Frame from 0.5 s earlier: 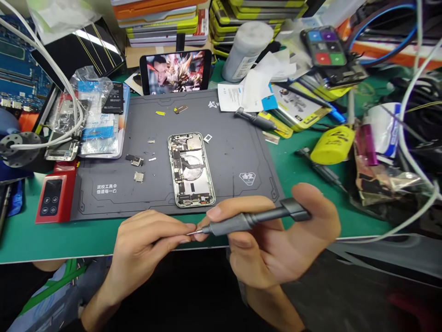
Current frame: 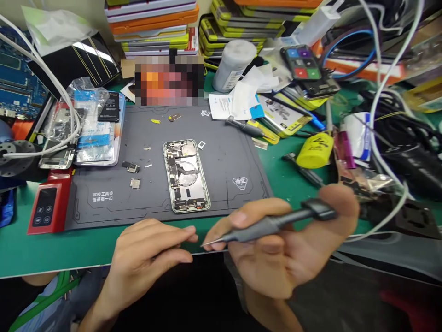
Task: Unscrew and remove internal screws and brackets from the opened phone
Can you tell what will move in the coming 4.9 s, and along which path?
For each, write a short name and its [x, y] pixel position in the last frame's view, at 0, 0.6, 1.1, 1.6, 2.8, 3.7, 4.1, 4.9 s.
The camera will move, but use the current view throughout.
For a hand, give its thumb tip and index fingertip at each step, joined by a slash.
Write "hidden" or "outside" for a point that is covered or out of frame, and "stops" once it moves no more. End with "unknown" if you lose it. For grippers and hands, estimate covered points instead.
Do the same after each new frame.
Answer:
grey precision screwdriver: [269, 225] [225, 222] [208, 210] [200, 206] [234, 216] [232, 213] [230, 214] [236, 212]
left hand: [191, 252]/[197, 230] [82, 228]/[109, 268] [83, 224]/[110, 269] [89, 229]/[117, 271] [176, 233]/[184, 235] [181, 241]/[188, 239] [183, 244]/[190, 241] [186, 243]/[190, 233]
right hand: [257, 229]/[333, 190] [209, 219]/[268, 215] [197, 211]/[227, 190] [194, 211]/[212, 192] [223, 228]/[278, 186] [225, 226]/[263, 180] [226, 227]/[263, 180] [239, 220]/[282, 174]

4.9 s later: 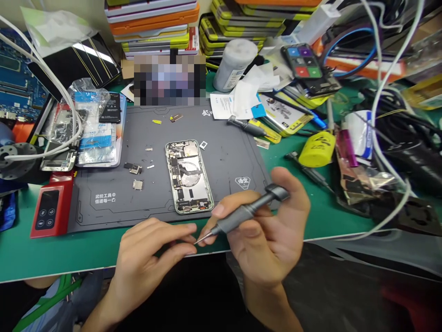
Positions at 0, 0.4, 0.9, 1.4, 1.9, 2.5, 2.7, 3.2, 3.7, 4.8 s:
grey precision screwdriver: [243, 213] [232, 208] [209, 203] [205, 204] [193, 211] [196, 212] [200, 213] [198, 210] [201, 212] [200, 204]
left hand: [191, 244]/[196, 234] [153, 234]/[152, 265] [163, 237]/[157, 265] [167, 237]/[161, 261] [168, 235]/[161, 259] [150, 224]/[153, 227] [121, 186]/[125, 170] [139, 194]/[138, 185] [135, 192]/[133, 188] [134, 170]/[137, 165]
right hand: [247, 221]/[291, 175] [215, 213]/[281, 190] [200, 210]/[226, 183] [199, 210]/[219, 184] [197, 220]/[191, 205] [202, 211]/[203, 200] [207, 212]/[208, 205] [203, 212]/[199, 209] [206, 212]/[200, 218] [206, 212]/[207, 199]

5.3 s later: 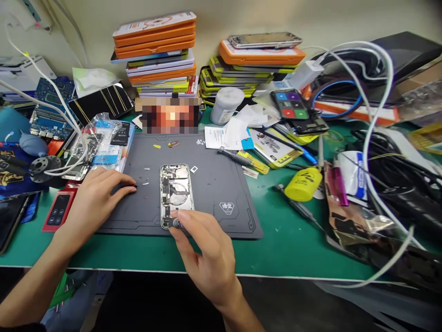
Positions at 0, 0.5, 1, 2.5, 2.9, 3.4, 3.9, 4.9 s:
grey precision screwdriver: [176, 223] [176, 225] [179, 226] [179, 222] [183, 218] [187, 218] [186, 217] [247, 207]
small black phone module: [135, 183] [136, 182] [138, 182] [132, 183] [152, 223] [152, 221] [152, 221] [167, 228]
left hand: [134, 186]/[133, 185] [135, 185]/[134, 187] [135, 182]/[138, 180] [133, 186]/[132, 186] [149, 220]/[152, 219] [137, 214]/[145, 208] [130, 210]/[136, 208] [166, 232]/[165, 220]
right hand: [178, 226]/[175, 214] [178, 229]/[181, 215] [180, 230]/[183, 216] [182, 228]/[181, 210] [182, 229]/[206, 205] [183, 227]/[200, 203] [184, 226]/[199, 200] [238, 216]/[281, 191]

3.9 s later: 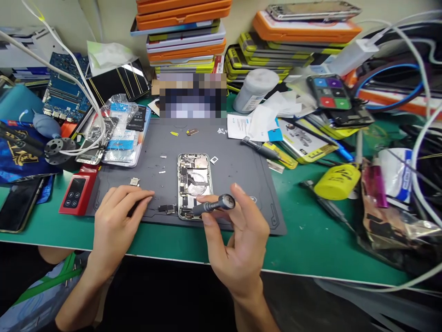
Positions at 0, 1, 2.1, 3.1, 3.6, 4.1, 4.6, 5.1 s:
grey precision screwdriver: [211, 206] [287, 198] [264, 197] [265, 193] [265, 195] [285, 243] [187, 214] [179, 212]
small black phone module: [167, 208] [184, 216] [202, 213] [200, 210] [202, 211] [201, 215] hidden hidden
left hand: [146, 196]/[152, 194] [184, 221]/[183, 208] [204, 215]/[203, 206] [197, 226]/[210, 212] [195, 227]/[210, 214] [204, 230]/[208, 218] [193, 235]/[194, 247] [189, 233]/[191, 248]
right hand: [205, 215]/[234, 187] [270, 208]/[343, 181] [252, 210]/[291, 181] [252, 206]/[292, 175] [253, 206]/[295, 176] [235, 230]/[312, 220] [194, 220]/[179, 206] [187, 219]/[169, 208]

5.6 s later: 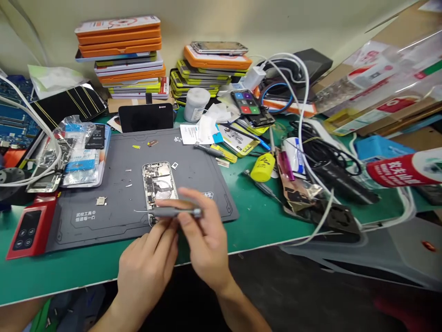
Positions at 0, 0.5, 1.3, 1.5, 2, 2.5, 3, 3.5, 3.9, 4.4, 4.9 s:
grey precision screwdriver: [171, 212] [207, 209] stops
right hand: [184, 213]/[179, 193] [217, 203]/[215, 185] [215, 207]/[214, 187] stops

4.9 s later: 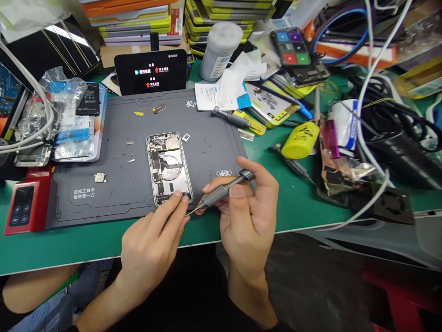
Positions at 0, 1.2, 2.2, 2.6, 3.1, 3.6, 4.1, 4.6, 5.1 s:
grey precision screwdriver: [222, 192] [226, 191] [224, 191] [251, 181] [215, 184] [211, 187] [212, 188] [205, 190] [208, 190]
right hand: [235, 186]/[239, 163] [240, 189]/[246, 163] [238, 189]/[244, 162] [241, 187]/[289, 150] [203, 189]/[233, 161] [205, 197]/[230, 172] [201, 197]/[234, 180] [206, 193]/[225, 177] [211, 194]/[230, 176]

